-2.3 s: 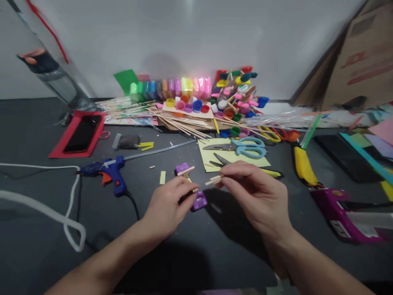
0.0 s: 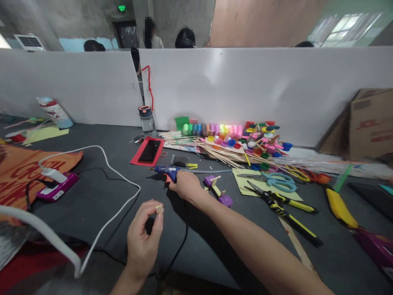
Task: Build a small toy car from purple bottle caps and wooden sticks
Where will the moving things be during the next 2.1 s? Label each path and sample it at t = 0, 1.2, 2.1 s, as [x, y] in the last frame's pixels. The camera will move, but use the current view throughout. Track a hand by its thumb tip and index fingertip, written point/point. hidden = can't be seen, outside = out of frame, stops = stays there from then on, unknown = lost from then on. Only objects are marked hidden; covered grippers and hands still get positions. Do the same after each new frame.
blue hot glue gun: [170, 172] [286, 182] [287, 168]
bundle of short wooden sticks: [160, 210] hidden [213, 198]
left hand: [159, 212]/[164, 214] [214, 192]/[212, 180] [234, 206]/[231, 198]
right hand: [170, 180]/[173, 174] [286, 201]/[281, 204] [279, 183]/[280, 186]

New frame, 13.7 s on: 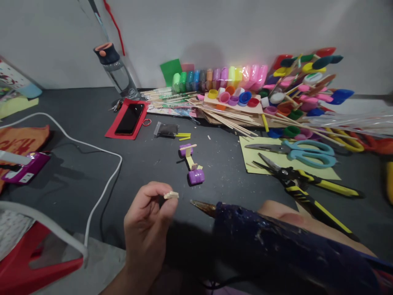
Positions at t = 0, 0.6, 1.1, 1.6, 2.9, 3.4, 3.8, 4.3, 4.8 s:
blue hot glue gun: hidden hidden [276, 257] [270, 259] [268, 258] [265, 261] [202, 202] [162, 164] hidden
bundle of short wooden sticks: [171, 196] [174, 184] [180, 184] [181, 184] [180, 186] [179, 185] [172, 180] [85, 220] [78, 232]
left hand: [173, 193]/[171, 194] [179, 177]/[176, 188] [182, 181]/[181, 182] [182, 181]/[185, 183] [182, 186]/[182, 185] [181, 184]/[182, 185] [171, 175]/[174, 180] [87, 214]/[97, 217] [85, 231]/[94, 226]

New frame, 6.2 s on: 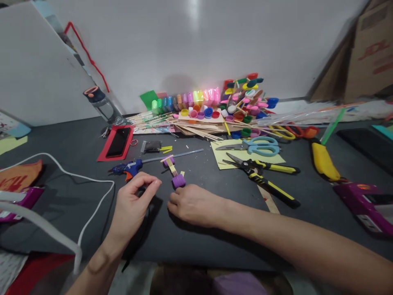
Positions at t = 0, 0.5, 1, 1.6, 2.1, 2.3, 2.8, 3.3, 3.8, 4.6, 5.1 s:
toy car of purple caps and sticks: [174, 172] [174, 172] [174, 172] [183, 177] [189, 176] [194, 180] [194, 179] [194, 178] [196, 176] [199, 174] [200, 174]
bundle of short wooden sticks: hidden hidden [234, 175] [244, 166] [217, 168] [213, 171] [213, 169] [204, 177] [204, 176] [208, 174] [208, 174]
left hand: [158, 181]/[159, 187] [160, 174]/[161, 171] [162, 171]/[164, 156] [178, 182]/[174, 180] [191, 181]/[184, 165] [192, 185]/[185, 166] [191, 186]/[189, 169] [188, 185]/[190, 168] [191, 181]/[194, 167] [197, 178]/[202, 174] [197, 178]/[201, 174]
right hand: [176, 207]/[177, 210] [183, 209]/[187, 212] [233, 166]/[233, 170] [243, 158]/[245, 161] [219, 166]/[222, 167] [213, 170]/[218, 170] [215, 169]/[214, 168] [210, 176]/[206, 176] [209, 176]/[207, 175] [212, 174]/[209, 171] [212, 174]/[209, 171]

